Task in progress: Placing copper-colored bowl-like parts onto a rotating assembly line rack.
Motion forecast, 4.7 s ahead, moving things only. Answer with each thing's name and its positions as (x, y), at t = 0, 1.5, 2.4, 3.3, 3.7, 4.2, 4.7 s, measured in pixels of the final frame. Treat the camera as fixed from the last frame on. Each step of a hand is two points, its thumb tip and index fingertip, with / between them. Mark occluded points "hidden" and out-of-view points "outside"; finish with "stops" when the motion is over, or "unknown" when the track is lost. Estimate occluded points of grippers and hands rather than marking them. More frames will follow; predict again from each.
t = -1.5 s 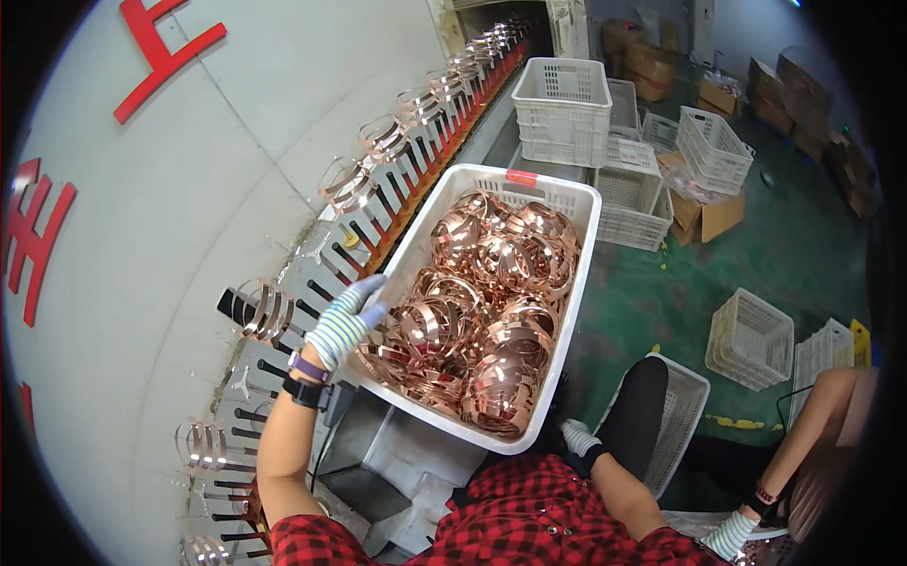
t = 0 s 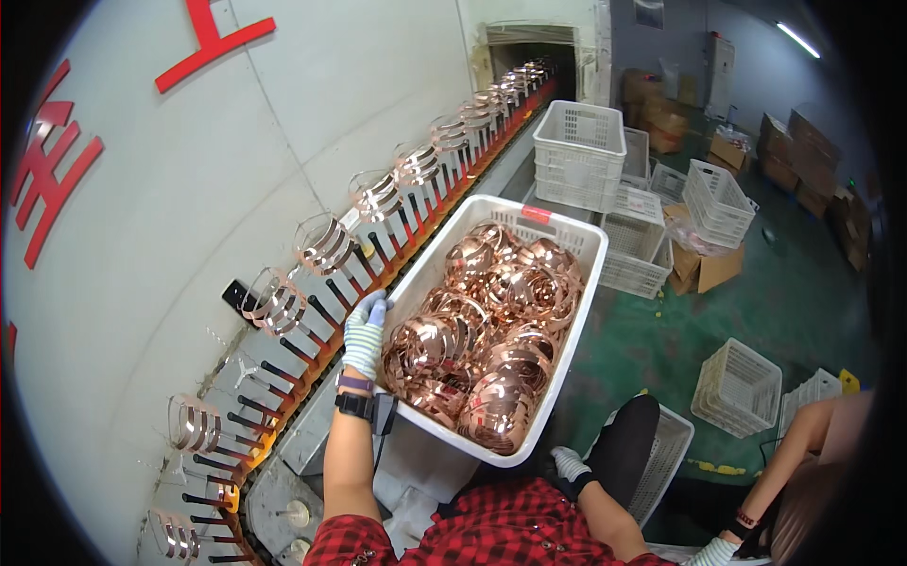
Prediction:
stack of copper rings: hidden (246, 316) (332, 229) (362, 222) (383, 178) (376, 200) (486, 219)
left hand: (382, 302)/(384, 294) (236, 312)/(230, 296) (300, 213)/(300, 195) (338, 209)/(331, 194) (379, 171)/(383, 166) (369, 189)/(373, 192) (461, 190)/(468, 181)

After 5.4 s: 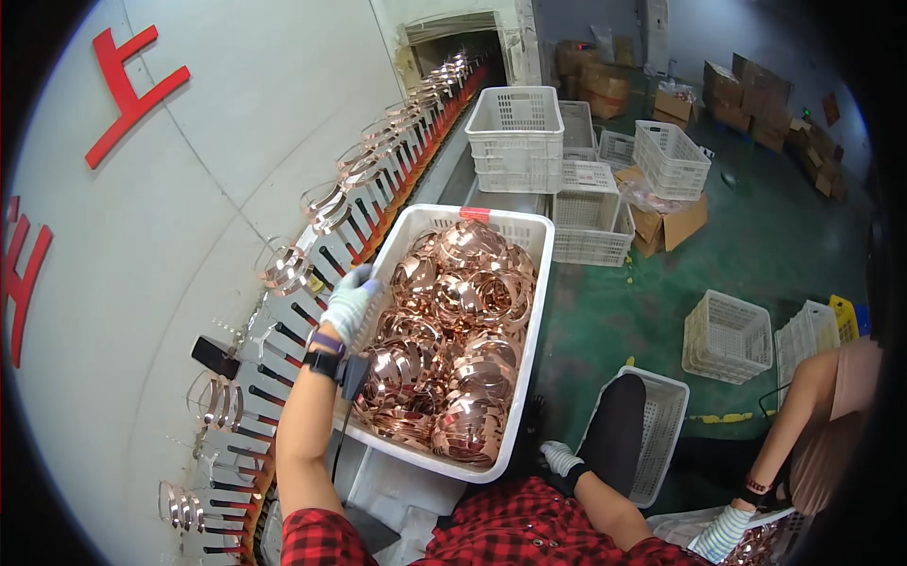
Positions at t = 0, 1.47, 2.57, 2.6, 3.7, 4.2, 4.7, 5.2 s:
stack of copper rings: hidden (255, 320) (269, 271) (270, 267) (300, 247) (465, 305) stops
left hand: (372, 284)/(366, 272) (226, 314)/(246, 309) (249, 275)/(248, 265) (246, 270)/(238, 258) (275, 241)/(265, 234) (400, 303)/(388, 274) (337, 323)/(332, 309) (322, 326)/(324, 321)

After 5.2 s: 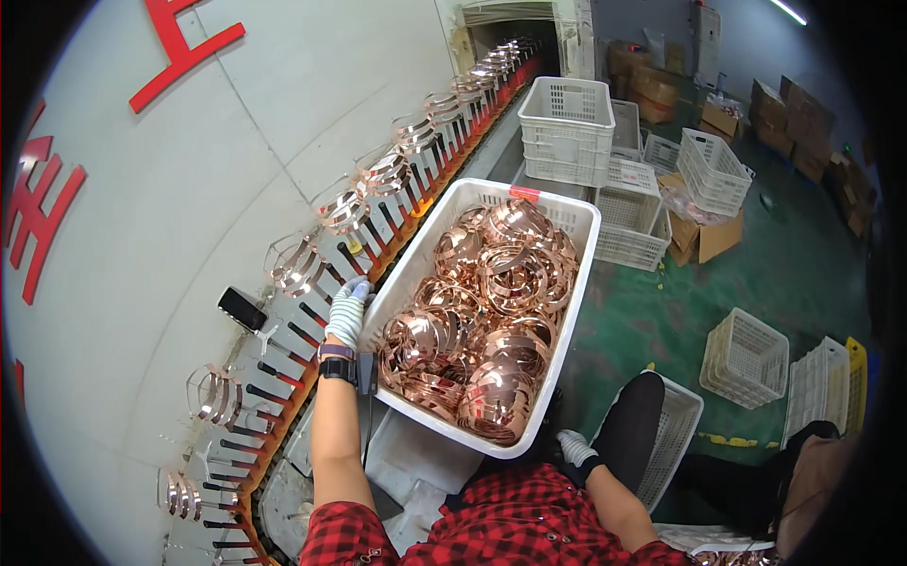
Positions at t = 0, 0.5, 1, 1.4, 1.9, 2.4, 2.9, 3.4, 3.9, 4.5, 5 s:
stack of copper rings: hidden (266, 302) (298, 270) (327, 205) (312, 233) (380, 176) (328, 204) (427, 223) (449, 266) stops
left hand: (365, 284)/(367, 280) (314, 277)/(324, 277) (262, 267)/(273, 270) (308, 188)/(318, 187) (297, 224)/(315, 220) (368, 172)/(369, 163) (315, 201)/(322, 203) (402, 211)/(405, 213) (388, 298)/(382, 287) (359, 281)/(361, 276) (342, 273)/(346, 273)

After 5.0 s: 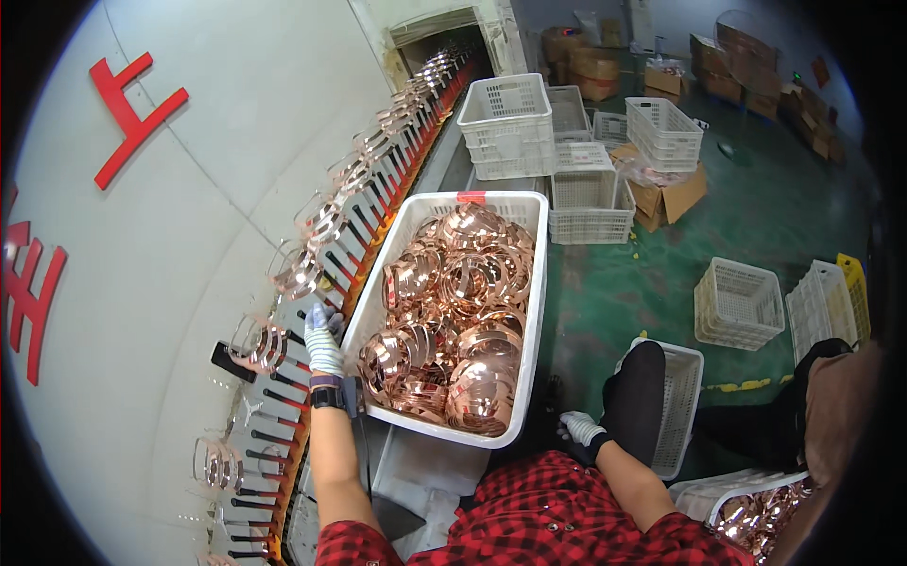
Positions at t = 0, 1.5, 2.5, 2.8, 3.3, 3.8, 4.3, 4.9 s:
stack of copper rings: hidden (281, 270) (312, 233) (306, 221) (466, 211) (495, 229) (469, 226) (475, 224)
left hand: (317, 306)/(321, 306) (275, 262)/(280, 257) (292, 229)/(305, 234) (290, 215)/(283, 206) (477, 198)/(477, 195) (485, 222)/(478, 218) (446, 220)/(434, 216) (254, 299)/(256, 298)

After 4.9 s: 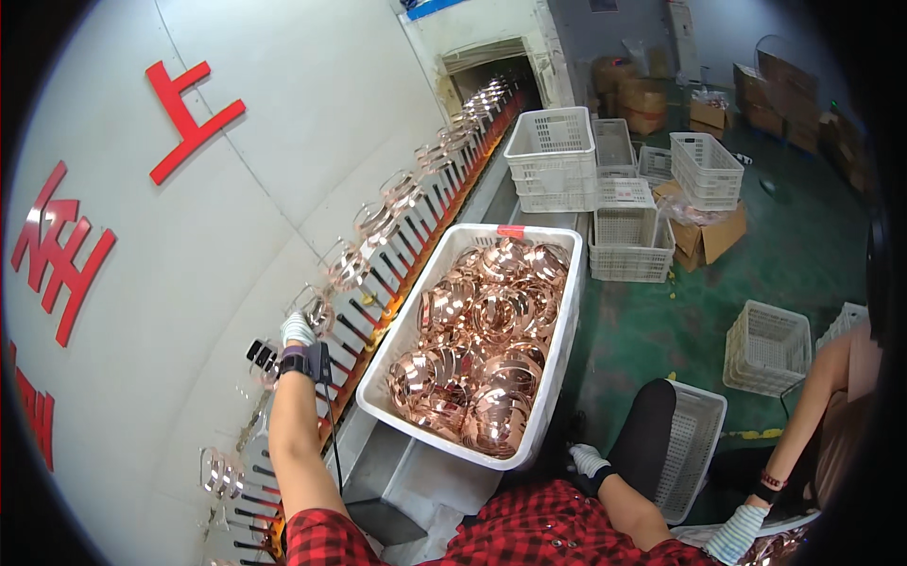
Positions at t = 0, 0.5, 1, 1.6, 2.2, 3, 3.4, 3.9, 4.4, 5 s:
stack of copper rings: (312, 311) (332, 254) (364, 249) (378, 226) (375, 244) (521, 311) (538, 312) (539, 313) (549, 293) (549, 293)
stack of copper rings: hidden hidden hidden hidden hidden hidden hidden hidden (317, 320) (326, 278)
left hand: (305, 300)/(307, 299) (355, 247)/(365, 247) (317, 255)/(309, 247) (363, 226)/(364, 228) (355, 233)/(371, 236) (511, 292)/(508, 282) (527, 313)/(522, 282) (548, 341)/(552, 305) (483, 303)/(481, 283) (321, 265)/(313, 258)
right hand: (571, 448)/(569, 448) (579, 449)/(577, 449) (570, 453)/(567, 453) (580, 455)/(577, 454) (583, 455)/(580, 454) (580, 446)/(577, 445) (581, 448)/(578, 448) (582, 446)/(579, 446) (578, 433)/(576, 431) (581, 424)/(578, 424)

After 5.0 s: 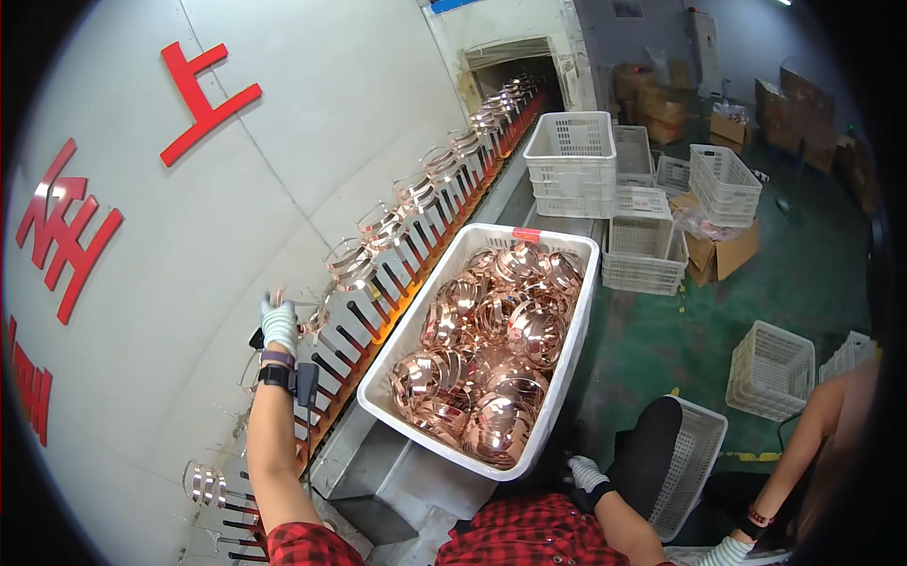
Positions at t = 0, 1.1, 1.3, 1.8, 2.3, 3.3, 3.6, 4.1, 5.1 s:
stack of copper rings: (299, 314) (382, 212) (437, 192) hidden hidden hidden (494, 297) stops
stack of copper rings: hidden hidden hidden hidden hidden hidden hidden (325, 335) (387, 231)
left hand: (295, 296)/(288, 286) (354, 206)/(350, 196) (436, 191)/(446, 189) (598, 221)/(594, 211) (614, 256)/(610, 239) (483, 361)/(491, 341) (427, 365)/(424, 354) (365, 297)/(367, 299) (369, 223)/(375, 221)
right hand: (569, 458)/(567, 456) (577, 456)/(574, 458) (574, 450)/(572, 453) (580, 448)/(581, 449) (582, 445)/(581, 446) (572, 442)/(574, 443) (587, 438)/(584, 436) (587, 427)/(584, 427) (606, 421)/(602, 424)

